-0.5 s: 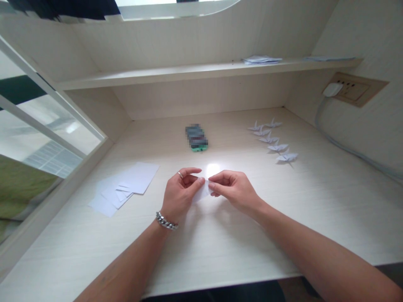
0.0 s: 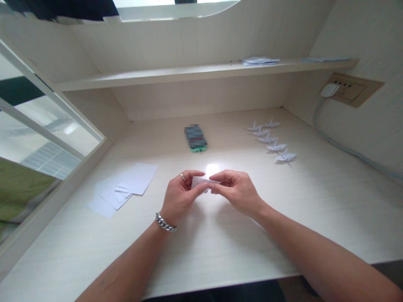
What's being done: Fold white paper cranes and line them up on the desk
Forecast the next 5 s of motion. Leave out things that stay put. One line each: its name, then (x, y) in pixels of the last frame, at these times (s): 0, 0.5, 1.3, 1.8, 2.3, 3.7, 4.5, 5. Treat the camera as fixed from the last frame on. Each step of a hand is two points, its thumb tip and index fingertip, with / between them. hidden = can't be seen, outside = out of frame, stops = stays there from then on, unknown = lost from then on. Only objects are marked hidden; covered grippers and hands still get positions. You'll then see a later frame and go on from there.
folded white paper: (203, 182) (203, 183) (203, 184) (204, 185) (203, 188) (198, 187) (203, 191) (206, 192)
left hand: (209, 184)/(204, 176) (209, 184)/(204, 176) (208, 184)/(203, 176) (209, 186)/(206, 178) (209, 185)/(208, 180) (198, 178)/(191, 171) (205, 182)/(200, 176) (207, 183)/(201, 177)
right hand: (209, 187)/(209, 182) (209, 187)/(208, 183) (210, 184)/(208, 184) (211, 181)/(209, 183) (208, 186)/(211, 193) (213, 186)/(215, 191) (211, 186)/(213, 191) (210, 187)/(212, 193)

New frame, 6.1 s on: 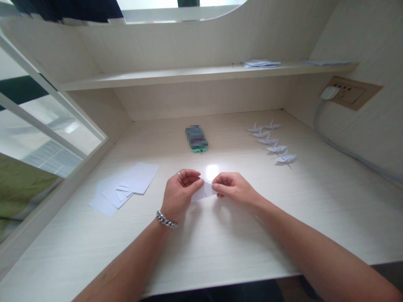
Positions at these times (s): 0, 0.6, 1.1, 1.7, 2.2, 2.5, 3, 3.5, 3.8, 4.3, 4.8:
folded white paper: (204, 190) (199, 188) (196, 184) (204, 190) (210, 187) (214, 194) (218, 190) (218, 187) (219, 187) (211, 182) (207, 184)
left hand: (206, 182)/(199, 176) (199, 176)/(189, 170) (195, 175)/(186, 169) (205, 180)/(195, 173) (207, 180)/(203, 175) (212, 187)/(212, 191) (208, 188)/(210, 191) (209, 186)/(209, 190) (208, 187)/(209, 188) (207, 179)/(205, 182) (207, 178)/(204, 180)
right hand: (213, 187)/(213, 191) (217, 189)/(218, 192) (219, 181)/(219, 184) (218, 189)/(218, 193) (217, 175)/(218, 179) (216, 177)/(218, 182) (220, 173)/(223, 178) (222, 171)/(225, 177) (222, 171)/(224, 176) (213, 181)/(218, 188) (214, 179)/(217, 184)

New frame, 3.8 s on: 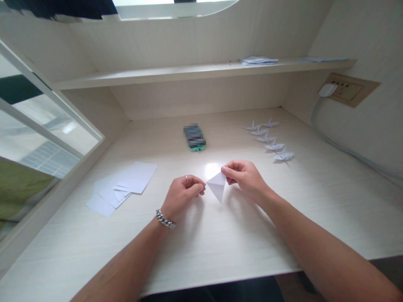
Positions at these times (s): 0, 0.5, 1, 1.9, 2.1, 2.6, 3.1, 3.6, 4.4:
folded white paper: (217, 185) (208, 181) (205, 183) (195, 177) (201, 177) (210, 176) (208, 178) (208, 178) (207, 186)
left hand: (206, 186)/(207, 187) (205, 178)/(203, 181) (205, 176)/(202, 179) (194, 170)/(190, 171) (199, 171)/(194, 172) (208, 179)/(204, 180) (212, 182)/(210, 184) (211, 183)/(210, 186) (208, 181)/(206, 182)
right hand: (220, 169)/(222, 175) (210, 180)/(216, 187) (212, 178)/(215, 183) (216, 179)/(215, 183) (209, 183)/(209, 184) (211, 178)/(210, 180) (211, 182)/(208, 182) (211, 182)/(207, 183) (209, 184)/(211, 191)

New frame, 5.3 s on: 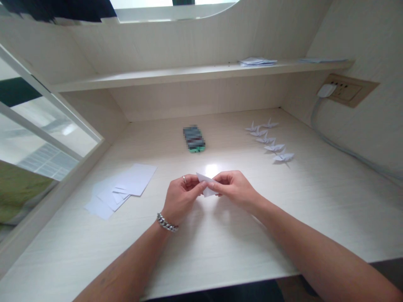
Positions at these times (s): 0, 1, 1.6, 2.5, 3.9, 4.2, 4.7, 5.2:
folded white paper: (207, 185) (205, 178) (202, 174) (205, 177) (203, 180) (203, 179) (204, 179) (210, 177)
left hand: (210, 184)/(208, 185) (209, 182)/(207, 182) (207, 181)/(202, 179) (199, 174)/(202, 171) (201, 175)/(199, 167) (201, 176)/(201, 168) (204, 180)/(201, 168) (208, 184)/(207, 169)
right hand: (208, 185)/(209, 190) (211, 180)/(209, 183) (215, 172)/(215, 172) (208, 185)/(201, 178) (206, 181)/(202, 186) (209, 179)/(204, 187) (210, 185)/(207, 186) (214, 181)/(208, 181)

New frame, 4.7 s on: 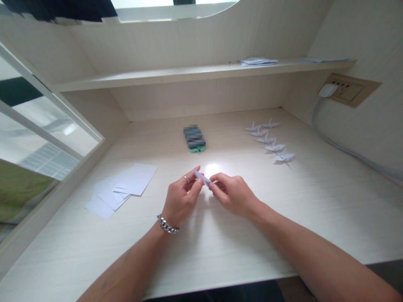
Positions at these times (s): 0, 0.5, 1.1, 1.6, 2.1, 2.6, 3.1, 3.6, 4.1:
folded white paper: (204, 179) (210, 177) (212, 178) (214, 181) (218, 185) (216, 186) (218, 191) stops
left hand: (204, 180)/(201, 168) (208, 184)/(207, 169) (207, 185)/(207, 171) (208, 189)/(211, 174) (210, 191)/(216, 181) (208, 184)/(211, 180) (210, 190)/(210, 184) (211, 191)/(210, 188) (213, 193)/(209, 189)
right hand: (210, 185)/(207, 186) (214, 181)/(208, 181) (211, 184)/(208, 182) (212, 186)/(207, 184) (214, 194)/(210, 189) (217, 185)/(212, 180) (217, 186)/(213, 184) (213, 190)/(211, 188) (214, 190)/(210, 187)

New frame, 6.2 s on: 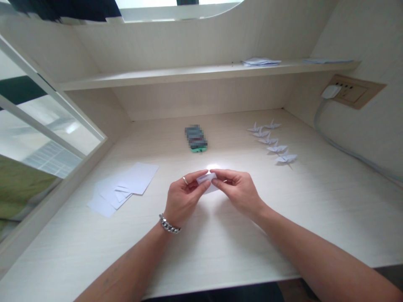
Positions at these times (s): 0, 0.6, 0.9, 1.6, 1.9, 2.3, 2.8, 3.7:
folded white paper: (208, 182) (210, 184) (210, 186) (210, 188) (211, 184) (211, 182) (211, 182) (216, 179)
left hand: (210, 184)/(208, 172) (211, 184)/(210, 176) (211, 183)/(211, 178) (210, 183)/(206, 171) (211, 183)/(204, 171) (213, 186)/(209, 180) (212, 186)/(211, 188) (210, 186)/(203, 192)
right hand: (213, 182)/(209, 172) (212, 182)/(207, 172) (212, 181)/(207, 173) (211, 180)/(208, 177) (214, 175)/(211, 174) (213, 177)/(214, 175) (211, 183)/(212, 178) (215, 180)/(220, 173)

